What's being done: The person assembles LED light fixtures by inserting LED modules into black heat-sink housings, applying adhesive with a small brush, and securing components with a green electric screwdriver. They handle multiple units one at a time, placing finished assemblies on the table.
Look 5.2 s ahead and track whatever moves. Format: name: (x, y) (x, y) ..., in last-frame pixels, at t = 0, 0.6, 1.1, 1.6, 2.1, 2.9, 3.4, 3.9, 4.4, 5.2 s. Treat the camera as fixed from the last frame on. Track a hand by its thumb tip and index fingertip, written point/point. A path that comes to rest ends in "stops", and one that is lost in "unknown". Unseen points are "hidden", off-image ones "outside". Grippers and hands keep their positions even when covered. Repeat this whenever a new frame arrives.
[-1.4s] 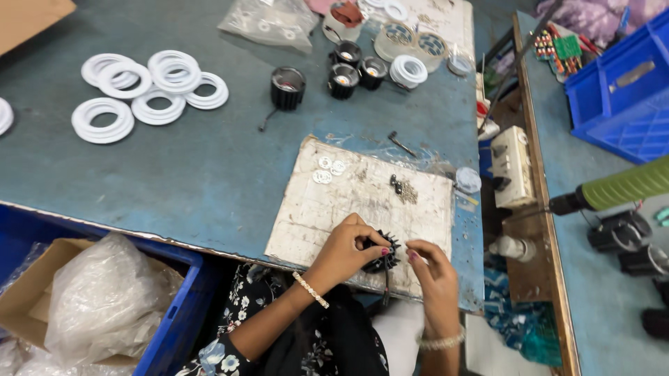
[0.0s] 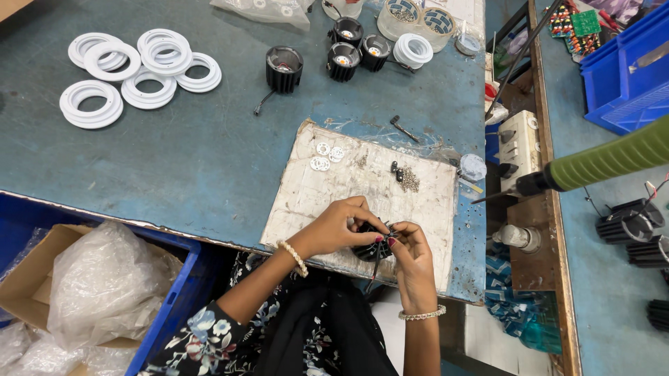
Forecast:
right hand: (391, 241)/(396, 227) (364, 264)/(390, 217) (396, 230)/(397, 214) (396, 228)/(393, 214) (394, 234)/(389, 210) (391, 234)/(384, 211) stops

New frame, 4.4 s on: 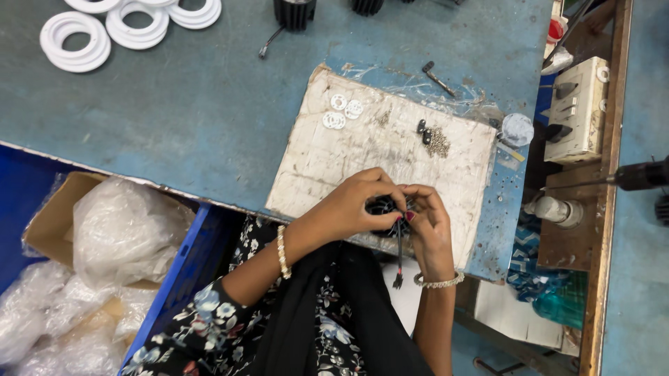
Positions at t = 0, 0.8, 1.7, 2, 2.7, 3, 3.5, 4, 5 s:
green electric screwdriver: (648, 174) (648, 174) (648, 174) outside (575, 200) (553, 193) (543, 191) (517, 195) (480, 201)
right hand: (409, 214)/(406, 189) (409, 216)/(404, 192) outside outside outside/(625, 193) (638, 222)/(597, 202) (609, 226)/(579, 214) (575, 224)/(556, 220) (541, 218)/(521, 236)

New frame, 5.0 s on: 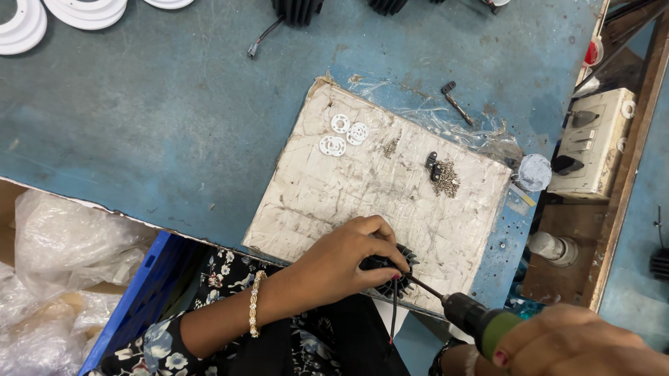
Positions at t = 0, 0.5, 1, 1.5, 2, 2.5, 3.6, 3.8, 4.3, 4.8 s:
black finned LED housing with wire: (389, 269) (389, 272) (388, 272) (387, 276) (386, 276) (386, 276) (382, 277) (384, 278) (383, 295) (380, 275)
green electric screwdriver: (512, 338) (530, 349) (557, 361) (596, 351) outside outside outside outside outside outside
left hand: (396, 281)/(401, 271) (396, 282)/(401, 272) (395, 283)/(401, 272) (397, 286)/(403, 276) (446, 265)/(452, 263) (436, 267)/(443, 268) (404, 315)/(405, 286) (402, 319)/(405, 287) (405, 325)/(410, 300) (369, 314)/(393, 263)
right hand: (584, 375)/(550, 375) (579, 372)/outside (580, 357)/(553, 375) (609, 343)/(564, 347) outside outside outside outside outside outside

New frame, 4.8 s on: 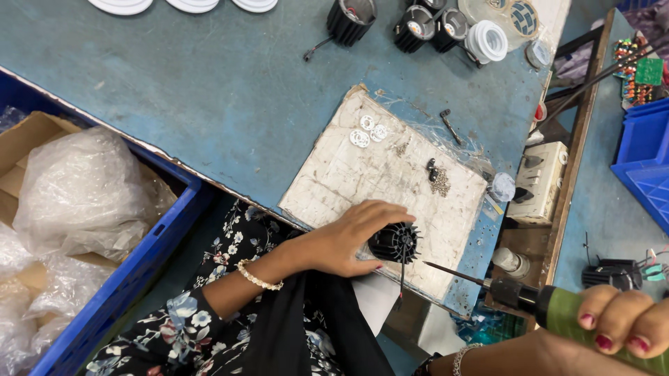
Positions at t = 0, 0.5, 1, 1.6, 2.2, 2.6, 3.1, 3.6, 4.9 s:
green electric screwdriver: (591, 320) (576, 294) (564, 277) (560, 263) (548, 276) (549, 261) (573, 266) (565, 259) (525, 251)
left hand: (386, 269)/(412, 221) (391, 268)/(398, 235) (390, 267)/(398, 232) (390, 266)/(399, 232) (394, 267)/(401, 209) (395, 268)/(398, 209) (390, 270)/(399, 234) (390, 268)/(398, 233) (391, 265)/(397, 227)
right hand: outside/(634, 350) (646, 327)/(614, 310) (657, 314)/(615, 271) (652, 298)/(598, 251) (633, 322)/(575, 265) (647, 353)/(559, 249) outside/(609, 257) outside/(594, 255) (552, 224)/(554, 233)

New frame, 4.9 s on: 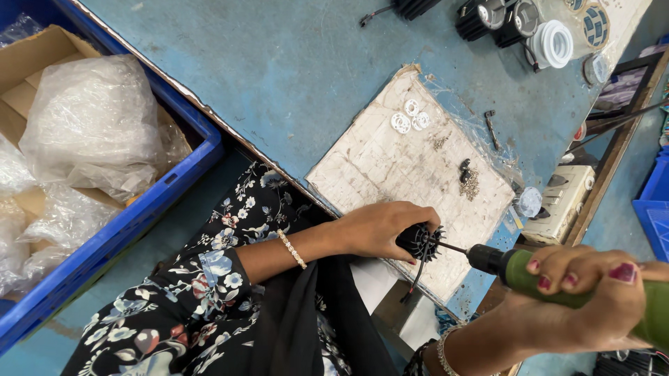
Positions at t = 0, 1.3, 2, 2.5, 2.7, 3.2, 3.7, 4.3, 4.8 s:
green electric screwdriver: (580, 286) (592, 295) (582, 299) (597, 291) (602, 300) (589, 294) (585, 287) (587, 284) (668, 325)
left hand: (414, 266)/(428, 229) (414, 266)/(429, 216) (413, 264)/(430, 216) (414, 264)/(428, 213) (413, 264)/(427, 215) (413, 264)/(427, 213) (413, 261)/(426, 212) (416, 267)/(430, 216) (421, 270)/(437, 235)
right hand: (622, 267)/(617, 274) (657, 294)/(649, 284) (609, 296)/(593, 280) (632, 266)/(643, 276) (665, 282)/(668, 286) (634, 272)/(649, 271) (617, 271)/(595, 285) (608, 274)/(613, 274) outside

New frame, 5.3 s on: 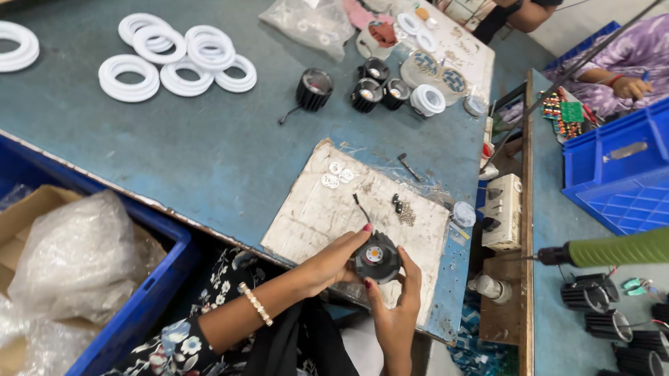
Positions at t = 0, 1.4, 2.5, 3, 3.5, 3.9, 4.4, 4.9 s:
black finned LED housing with wire: (376, 258) (403, 120) (432, 75) (493, 80) (486, 97) (370, 122) (372, 119) (374, 115)
left hand: (368, 227)/(376, 246) (351, 214)/(343, 219) (430, 47)/(442, 62) (482, 25)/(515, 51) (484, 47)/(512, 76) (385, 126)/(378, 99) (396, 119)/(387, 84) (334, 247)/(333, 245)
right hand: (368, 277)/(401, 248) (418, 273)/(420, 265) (416, 264)/(417, 260) unknown

